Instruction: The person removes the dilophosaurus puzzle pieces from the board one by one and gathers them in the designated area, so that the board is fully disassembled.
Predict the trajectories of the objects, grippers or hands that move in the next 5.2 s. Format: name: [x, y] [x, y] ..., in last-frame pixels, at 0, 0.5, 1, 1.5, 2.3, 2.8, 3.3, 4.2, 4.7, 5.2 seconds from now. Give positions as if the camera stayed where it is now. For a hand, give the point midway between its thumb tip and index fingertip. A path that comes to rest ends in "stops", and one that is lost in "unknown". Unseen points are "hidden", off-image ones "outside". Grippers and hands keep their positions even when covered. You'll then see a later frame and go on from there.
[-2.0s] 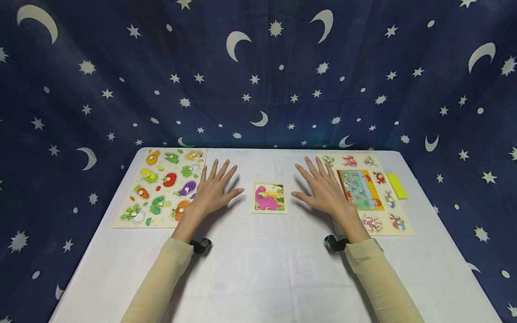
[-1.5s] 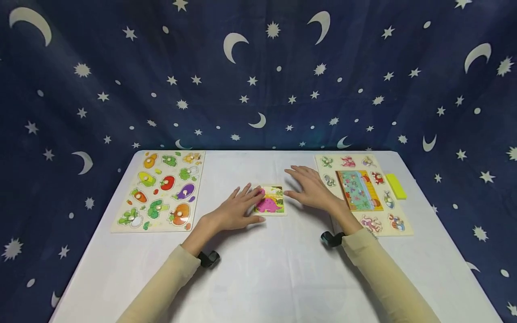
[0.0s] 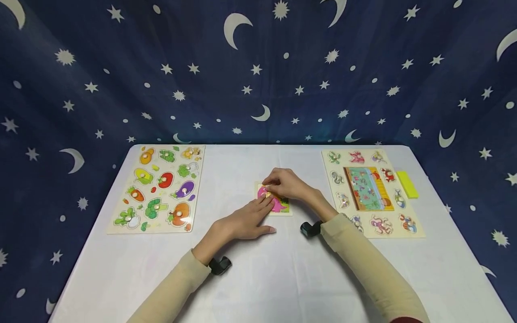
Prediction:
pink dinosaur head puzzle piece: [263, 190] [263, 190] [263, 190] [264, 188] [281, 182] [295, 179] stops
right hand: [267, 187] [267, 185] [267, 186] [266, 184] [282, 175] [296, 174] [298, 176] [294, 176] [284, 179] [278, 183]

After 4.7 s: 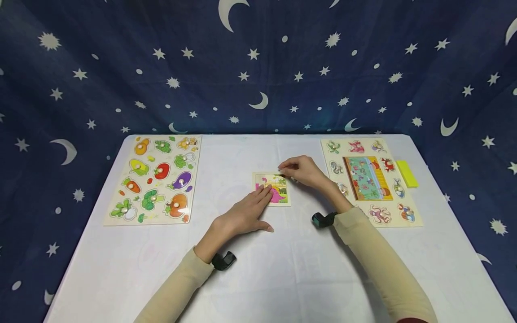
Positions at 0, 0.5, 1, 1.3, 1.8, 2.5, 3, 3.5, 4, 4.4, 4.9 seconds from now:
pale sky puzzle piece: [271, 179] [271, 179] [271, 179] [271, 179] [272, 178] [277, 177] [296, 176] [309, 172] [308, 172] [307, 173] hidden
right hand: [282, 170] [276, 174] [274, 176] [273, 176] [273, 176] [279, 171] [297, 170] [311, 167] [310, 168] [310, 169] [303, 169]

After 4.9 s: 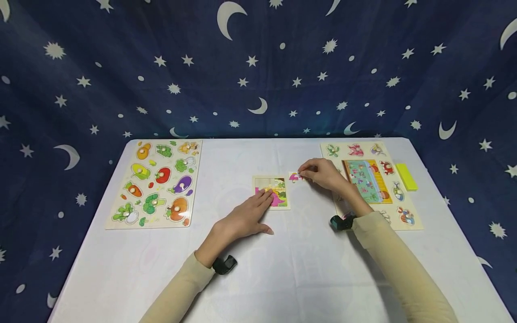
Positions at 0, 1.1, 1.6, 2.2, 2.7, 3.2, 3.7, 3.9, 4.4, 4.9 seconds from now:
green treetop puzzle piece: [280, 182] [280, 182] [280, 182] [280, 181] [291, 181] [308, 178] [319, 178] stops
right hand: [302, 173] [282, 180] [283, 179] [283, 179] [292, 175] [310, 171] [321, 172] stops

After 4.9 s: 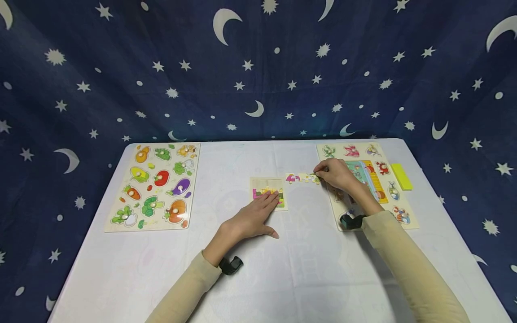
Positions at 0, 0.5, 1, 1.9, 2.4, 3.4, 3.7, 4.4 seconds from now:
pink dinosaur neck puzzle piece: [257, 193] [257, 193] [257, 193] [257, 193] [257, 194] [265, 188] [275, 187] [294, 190]
right hand: [318, 172] [305, 176] [283, 181] [262, 190] [262, 192] [270, 186] [280, 185] [299, 186]

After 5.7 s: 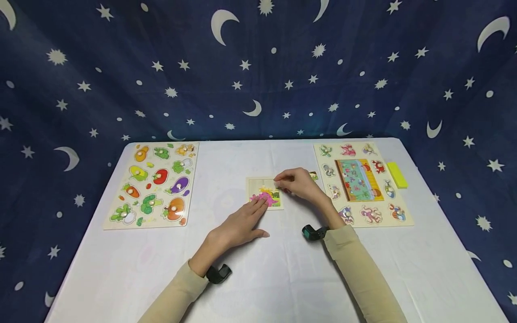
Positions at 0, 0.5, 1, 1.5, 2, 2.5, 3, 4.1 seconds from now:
pink and yellow dinosaur back puzzle piece: [265, 192] [265, 192] [265, 192] [265, 192] [265, 192] [265, 191] [267, 189] [304, 188]
right hand: [277, 183] [270, 183] [266, 186] [266, 187] [265, 186] [264, 185] [267, 181] [305, 179]

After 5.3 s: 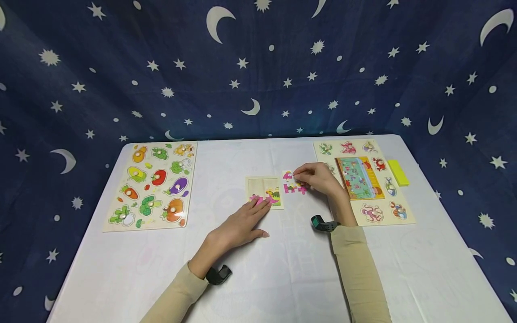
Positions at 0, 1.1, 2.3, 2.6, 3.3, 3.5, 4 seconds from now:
yellow and green puzzle piece: [275, 192] [275, 192] [273, 191] [273, 190] [298, 180] [305, 180] [314, 186]
right hand: [297, 176] [274, 187] [274, 189] [274, 187] [301, 176] [308, 176] [315, 182]

